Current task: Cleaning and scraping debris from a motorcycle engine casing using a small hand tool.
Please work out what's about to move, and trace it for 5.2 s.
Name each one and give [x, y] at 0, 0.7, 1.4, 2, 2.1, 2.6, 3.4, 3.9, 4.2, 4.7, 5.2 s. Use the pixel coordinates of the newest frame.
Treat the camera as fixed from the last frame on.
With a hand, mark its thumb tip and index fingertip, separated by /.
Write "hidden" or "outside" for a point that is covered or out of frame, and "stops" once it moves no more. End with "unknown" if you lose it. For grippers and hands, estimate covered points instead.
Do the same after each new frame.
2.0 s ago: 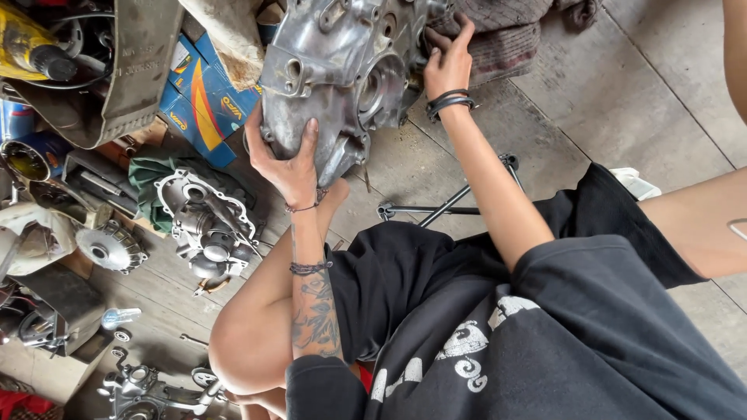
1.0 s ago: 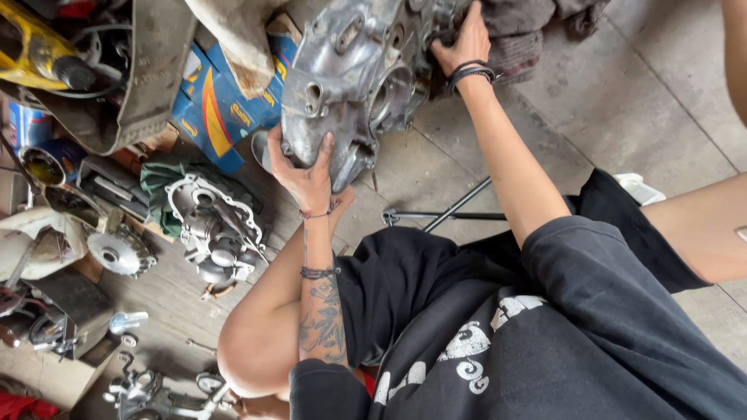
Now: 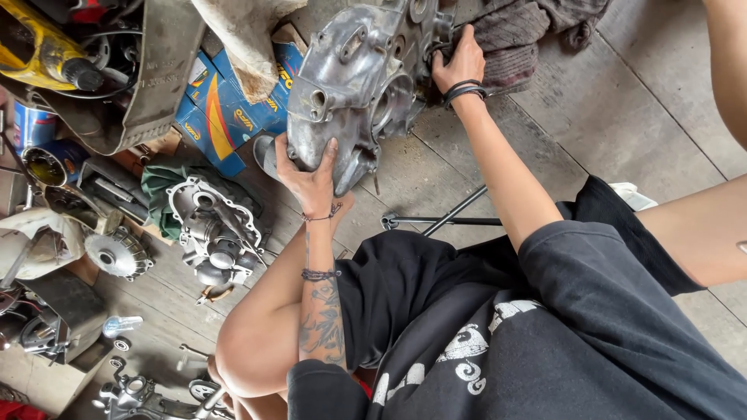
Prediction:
silver engine casing: [360, 89] [355, 82] [349, 84] [347, 82] [350, 81] [353, 83] [352, 81] [367, 75] [354, 82] stops
grey-brown rag: [518, 37] [517, 32] [525, 36] [496, 39] [490, 40] [501, 53] [505, 36] [506, 30] [500, 32] stops
left hand: [332, 137]/[303, 131] [326, 132]/[298, 128] [322, 130]/[297, 128] [319, 126]/[295, 125] [319, 127]/[296, 125] [324, 125]/[297, 127] [326, 125]/[298, 122] [342, 125]/[310, 128] [329, 127]/[303, 128] [325, 128]/[301, 129] [320, 129]/[296, 131]
right hand: [439, 50]/[459, 40] [458, 44]/[453, 38] [452, 49]/[469, 33] unknown

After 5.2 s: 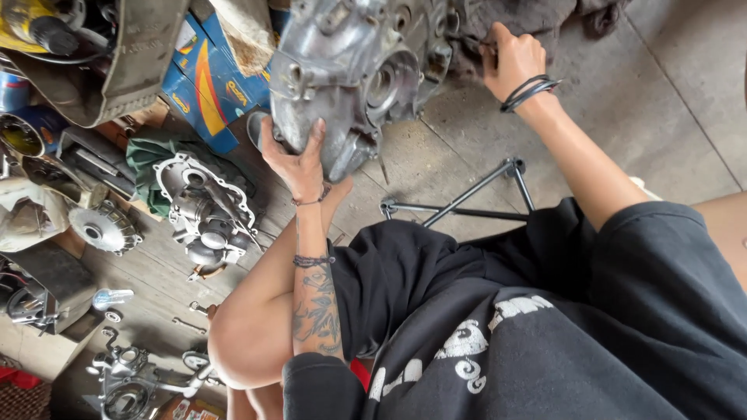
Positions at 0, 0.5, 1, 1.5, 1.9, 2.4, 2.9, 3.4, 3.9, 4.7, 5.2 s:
silver engine casing: [350, 68] [346, 70] [353, 62] [361, 63] [370, 66] [364, 57] [355, 62] [367, 63] [373, 63] [354, 60] [354, 61]
grey-brown rag: [516, 19] [517, 24] [517, 20] [524, 22] [529, 24] [523, 27] [525, 22] [523, 24] [531, 24] [540, 23] [554, 25]
thin metal scraper tool: hidden hidden hidden hidden hidden hidden hidden hidden hidden [476, 27] [498, 12]
left hand: [317, 117]/[291, 118] [312, 118]/[274, 108] [321, 113]/[292, 110] [324, 111]/[293, 111] [332, 112]/[296, 116] [325, 109]/[294, 111] [315, 112]/[281, 107] [335, 112]/[302, 116] [335, 110]/[299, 114] [310, 109]/[275, 105] [314, 109]/[286, 108]
right hand: [487, 48]/[490, 51] [485, 43]/[494, 41] [492, 46]/[493, 39] [487, 57]/[483, 46] [468, 56]/[468, 58] [450, 79]/[440, 75] [473, 43]/[479, 30] [465, 47]/[476, 25] [468, 64]/[459, 65] [475, 35]/[484, 42] [496, 10]/[499, 5]

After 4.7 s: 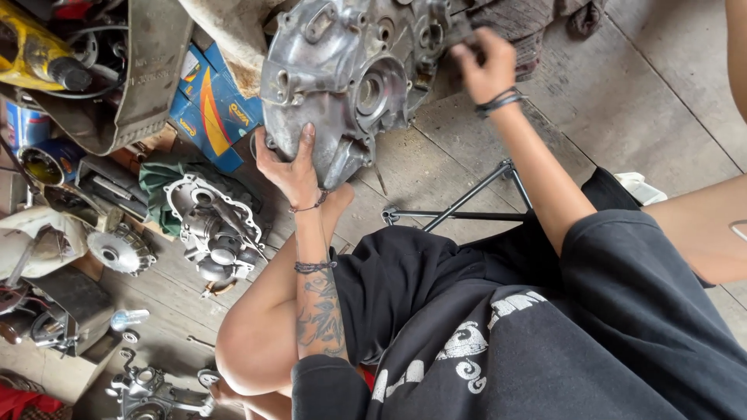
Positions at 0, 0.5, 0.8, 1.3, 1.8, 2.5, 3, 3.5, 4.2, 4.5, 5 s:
silver engine casing: [343, 75] [342, 76] [341, 76] [343, 76] [345, 76] [345, 73] [342, 73] [343, 69] [352, 66] [362, 64] [359, 65]
grey-brown rag: [519, 26] [532, 27] [532, 27] [532, 27] [513, 28] [522, 22] [530, 16] [519, 8] [510, 21] [511, 14] [513, 11]
thin metal scraper tool: [460, 35] [479, 19] [453, 25] [473, 42] [456, 46] [459, 33] [458, 31] [456, 28] [449, 49] [444, 58] [479, 74]
left hand: [304, 123]/[272, 121] [307, 123]/[282, 123] [310, 122]/[285, 125] [309, 122]/[279, 121] [318, 120]/[289, 124] [319, 122]/[292, 133] [316, 126]/[280, 119] [314, 119]/[279, 115] [325, 112]/[290, 120] [333, 114]/[292, 120] [330, 118]/[293, 126]
right hand: [459, 42]/[469, 48] [477, 17]/[480, 12] [466, 32]/[457, 22] [484, 39]/[483, 41] [473, 53]/[470, 44] [475, 41]/[472, 25] [472, 35]/[473, 25] [475, 43]/[472, 32] [468, 56]/[465, 57] [456, 64]/[456, 66] [461, 54]/[460, 57]

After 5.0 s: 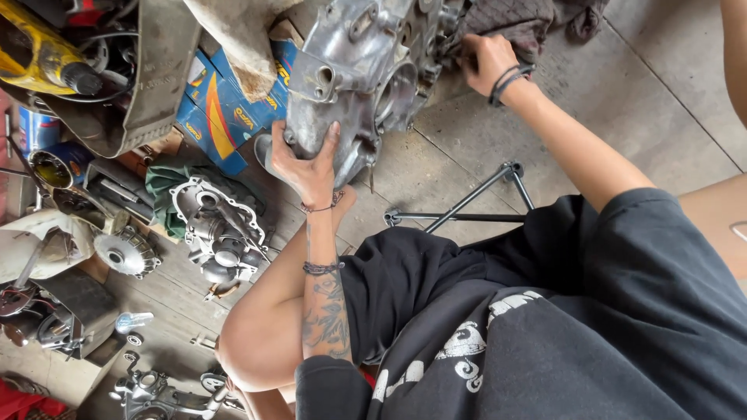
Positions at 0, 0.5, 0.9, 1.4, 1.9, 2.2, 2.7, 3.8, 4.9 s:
silver engine casing: [365, 75] [361, 81] [362, 78] [362, 78] [361, 80] [362, 79] [368, 84] [352, 86] [353, 79]
grey-brown rag: [516, 23] [516, 38] [528, 27] [553, 36] [544, 35] stops
thin metal scraper tool: [483, 83] [515, 98] [477, 62] [480, 46] [456, 62] [458, 59] [453, 62] [453, 58] [460, 34]
left hand: [337, 125]/[301, 132] [328, 124]/[298, 132] [329, 124]/[299, 128] [327, 123]/[299, 131] [329, 122]/[300, 133] [330, 125]/[298, 134] [336, 125]/[298, 135] [320, 128]/[280, 125] [320, 125]/[293, 131]
right hand: [465, 64]/[465, 67] [518, 89]/[523, 89] [485, 61]/[492, 53] [486, 52]/[490, 43] [468, 59]/[467, 61] [473, 60]/[470, 60] [459, 61]/[461, 64] [456, 52]/[463, 61] [468, 35]/[474, 38]

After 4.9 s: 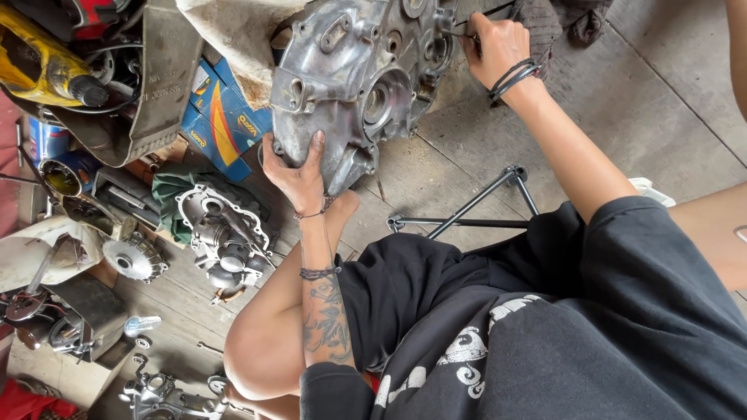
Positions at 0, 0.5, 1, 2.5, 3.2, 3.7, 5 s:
silver engine casing: [353, 84] [361, 86] [359, 88] [370, 81] [372, 80] [372, 91] [376, 88]
grey-brown rag: [546, 28] [546, 28] [546, 28] [546, 28] [546, 28] [546, 28] [522, 57]
small black wire brush: [478, 26] [478, 26] [478, 26] [475, 50] [435, 93] [431, 81] [454, 162]
left hand: [320, 131]/[293, 136] [326, 129]/[300, 141] [326, 131]/[298, 140] [341, 133]/[304, 132] [344, 126]/[297, 122] [342, 133]/[312, 144] [347, 142]/[314, 160]

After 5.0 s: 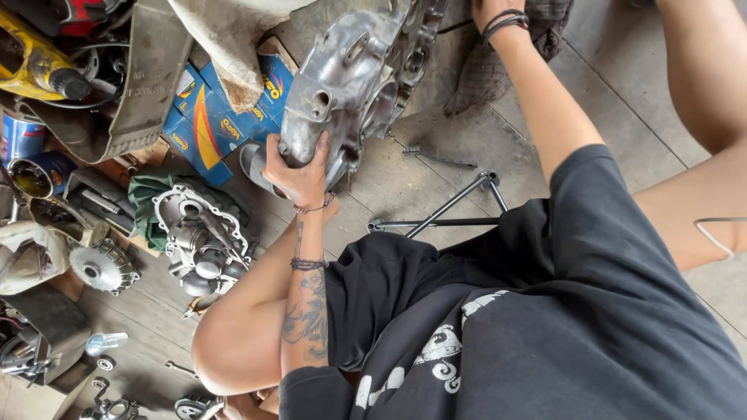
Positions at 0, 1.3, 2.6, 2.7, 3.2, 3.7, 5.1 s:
silver engine casing: [355, 84] [344, 107] [339, 110] [348, 112] [351, 98] [350, 100] [347, 93]
grey-brown rag: [490, 70] [480, 90] [457, 84] [459, 84] [472, 70] [467, 73] [464, 68]
right hand: [488, 4]/[487, 1] [424, 85]/[432, 95] [434, 114]/[432, 93] [428, 114]/[423, 94] [430, 101]/[424, 88] [436, 106]/[429, 94] [437, 112]/[433, 93]

